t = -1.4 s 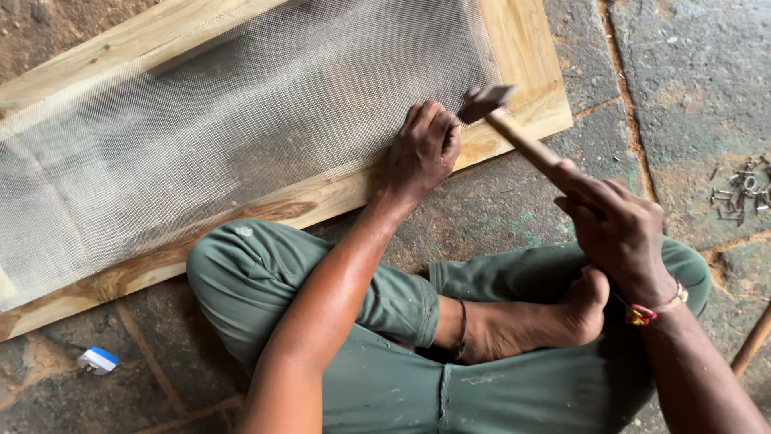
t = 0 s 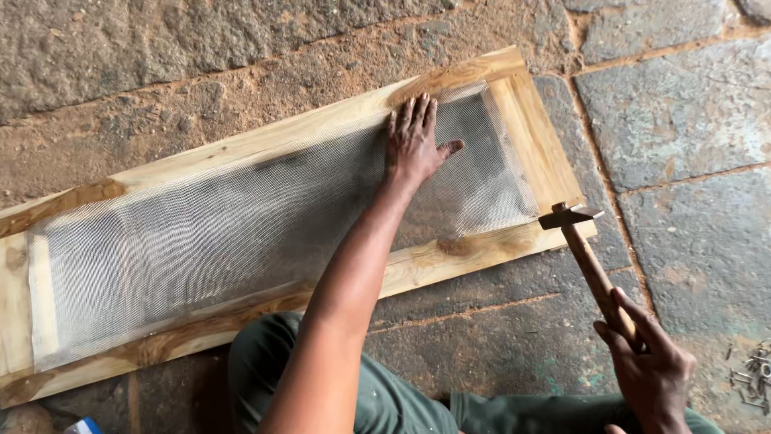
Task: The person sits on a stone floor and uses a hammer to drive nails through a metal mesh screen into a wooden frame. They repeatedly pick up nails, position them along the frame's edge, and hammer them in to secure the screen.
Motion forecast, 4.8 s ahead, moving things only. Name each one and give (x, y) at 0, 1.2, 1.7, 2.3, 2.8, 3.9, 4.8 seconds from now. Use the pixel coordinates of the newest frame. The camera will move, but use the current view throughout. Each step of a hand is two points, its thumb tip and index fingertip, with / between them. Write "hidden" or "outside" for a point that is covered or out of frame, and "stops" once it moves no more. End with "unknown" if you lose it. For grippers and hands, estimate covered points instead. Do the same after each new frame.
hammer with wooden handle: (590, 268) (584, 275) (563, 274) (559, 272) (560, 275) (554, 237) (554, 240)
left hand: (469, 140)/(432, 91) (474, 246)/(481, 233) (503, 272)/(485, 227) (482, 275)/(469, 236) (476, 276)/(466, 235) (492, 240)/(481, 213) (492, 204)/(489, 194)
right hand: (601, 329)/(624, 295) (594, 327)/(614, 295) (578, 321)/(589, 293) (577, 323)/(583, 291) (575, 325)/(588, 301) (561, 288)/(578, 264) (562, 289)/(578, 266)

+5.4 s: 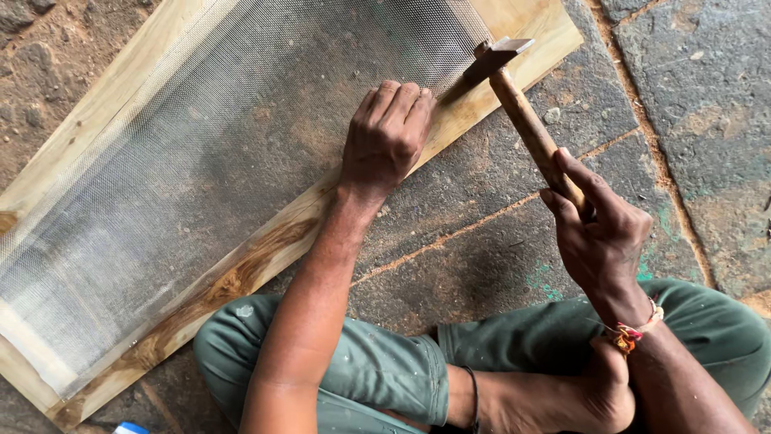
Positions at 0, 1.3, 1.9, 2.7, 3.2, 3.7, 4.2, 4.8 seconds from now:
hammer with wooden handle: (531, 127) (528, 131) (527, 131) (533, 118) (525, 119) (523, 120) (509, 126) (557, 125)
left hand: (430, 102)/(425, 92) (429, 111)/(429, 100) (453, 131)/(434, 106) (466, 139)/(439, 102) (471, 138)/(442, 103) (468, 139)/(437, 127) (471, 140)/(433, 133) (465, 138)/(434, 127)
right hand: (551, 191)/(569, 153) (550, 194)/(567, 159) (549, 195)/(568, 162) (552, 186)/(567, 154) (552, 186)/(564, 154) (546, 192)/(561, 147) (552, 188)/(555, 155) (575, 182)/(595, 144)

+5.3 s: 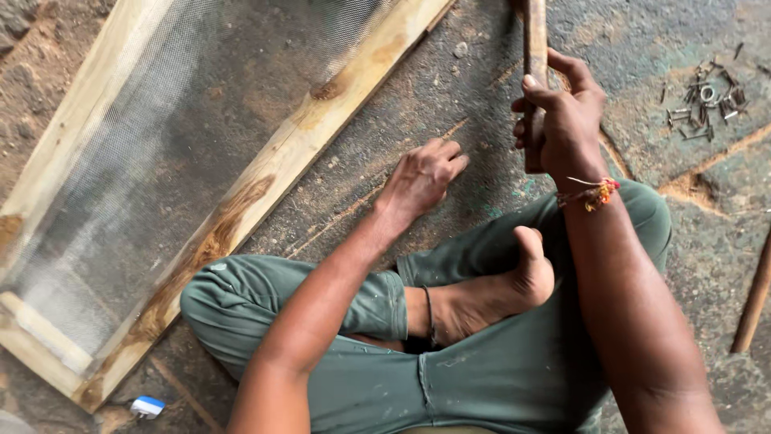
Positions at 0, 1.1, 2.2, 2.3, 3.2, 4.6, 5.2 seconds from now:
hammer with wooden handle: (535, 66) (469, 73) (469, 73) (469, 73) (469, 73) (469, 73) (521, 57)
small metal nail: hidden (277, 114) (288, 108) (295, 106) (301, 109) (308, 110) (309, 110)
left hand: (444, 163)/(458, 165) (269, 122)/(274, 116) (285, 110)/(283, 104) (290, 110)/(288, 103) (298, 114)/(299, 111) (304, 118)/(304, 113) (305, 115)/(305, 112)
right hand: (529, 80)/(541, 52) (357, 145)/(357, 67) (306, 178)/(304, 109) (310, 170)/(304, 109) (300, 180)/(307, 94) (320, 163)/(311, 94) (523, 91)/(553, 56)

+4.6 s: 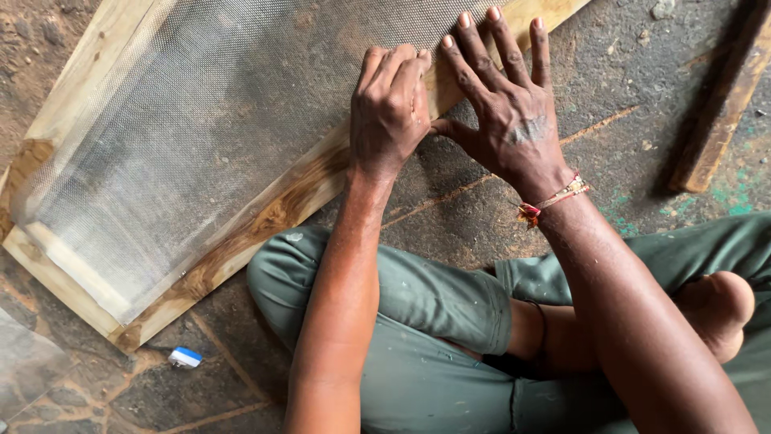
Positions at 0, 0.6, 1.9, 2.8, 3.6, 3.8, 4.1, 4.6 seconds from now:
hammer with wooden handle: (740, 72) (770, 23) (482, 108) (479, 101) (502, 88) (480, 102) (469, 106) (476, 94)
left hand: (420, 67)/(423, 61) (426, 65)/(428, 60) (416, 64)/(401, 58) (439, 121)/(400, 97) (437, 120)/(404, 102) (442, 120)/(405, 98) (439, 118)/(398, 97) (437, 121)/(398, 100)
right hand: (429, 130)/(446, 37) (701, 68)/(767, 24) (516, 171)/(522, 125) (506, 173)/(515, 128) (529, 157)/(533, 112) (512, 180)/(521, 122) (500, 168)/(505, 134) (515, 166)/(511, 122)

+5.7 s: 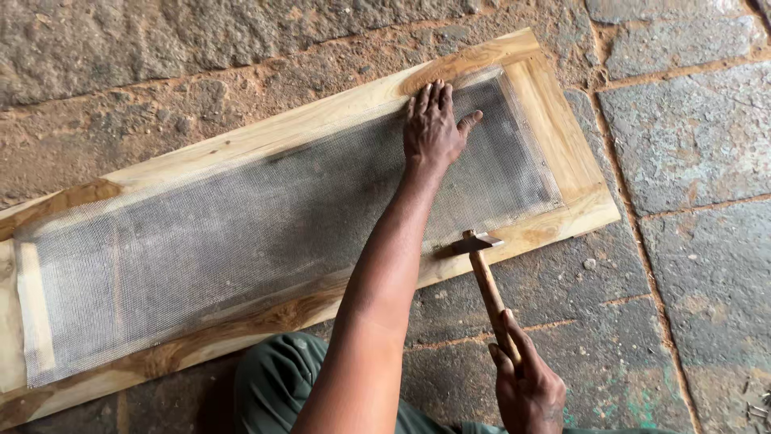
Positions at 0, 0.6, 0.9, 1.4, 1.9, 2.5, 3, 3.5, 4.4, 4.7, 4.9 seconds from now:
hammer with wooden handle: (492, 295) (579, 332) (560, 364) stops
wooden frame with metal mesh screen: (289, 227) (289, 227) (291, 226) (297, 216) (401, 197) (445, 209) (423, 200) stops
small metal nail: hidden hidden hidden hidden hidden (760, 413) (674, 386) (566, 352) (531, 286) stops
left hand: (486, 106)/(447, 70) (142, 226)/(86, 227) (63, 299)/(12, 320) outside outside outside (536, 362)/(541, 338) (548, 355)/(558, 341) (526, 281)/(529, 282) stops
right hand: (495, 349)/(509, 314) (550, 346)/(567, 340) (583, 246)/(639, 233) (573, 220)/(594, 225) (743, 289)/(764, 294) (765, 419)/outside (730, 392)/(731, 393) (580, 364)/(570, 353) (591, 337)/(611, 334) (529, 341)/(555, 285) (527, 348)/(553, 287)

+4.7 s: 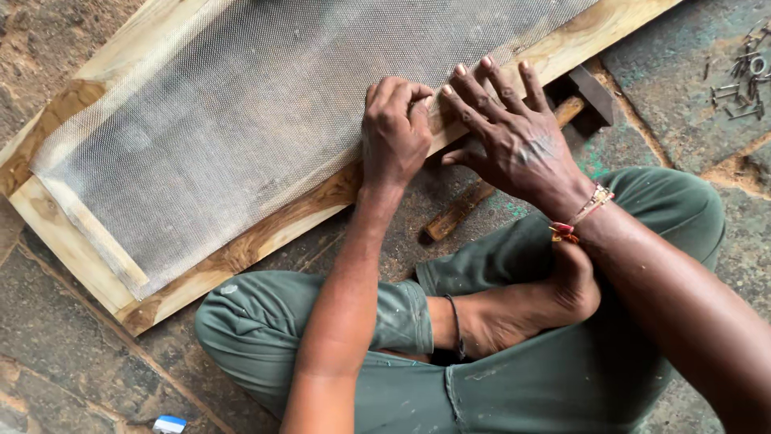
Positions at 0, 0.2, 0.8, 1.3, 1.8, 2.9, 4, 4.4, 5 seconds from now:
hammer with wooden handle: (501, 171) (501, 171) (501, 171) (501, 171) (509, 164) (608, 131) (484, 165) (481, 164) (481, 158)
left hand: (421, 96)/(423, 96) (419, 98)/(422, 100) (426, 99)/(424, 100) (421, 99)/(422, 99) (428, 100)/(425, 100) (438, 95)/(431, 93) stops
right hand: (442, 162)/(444, 86) (443, 171)/(444, 90) (441, 171)/(442, 88) (442, 175)/(443, 90) (506, 131)/(546, 122) (567, 183)/(571, 140) (473, 233)/(490, 193) (472, 227)/(491, 189) (473, 228)/(496, 183)

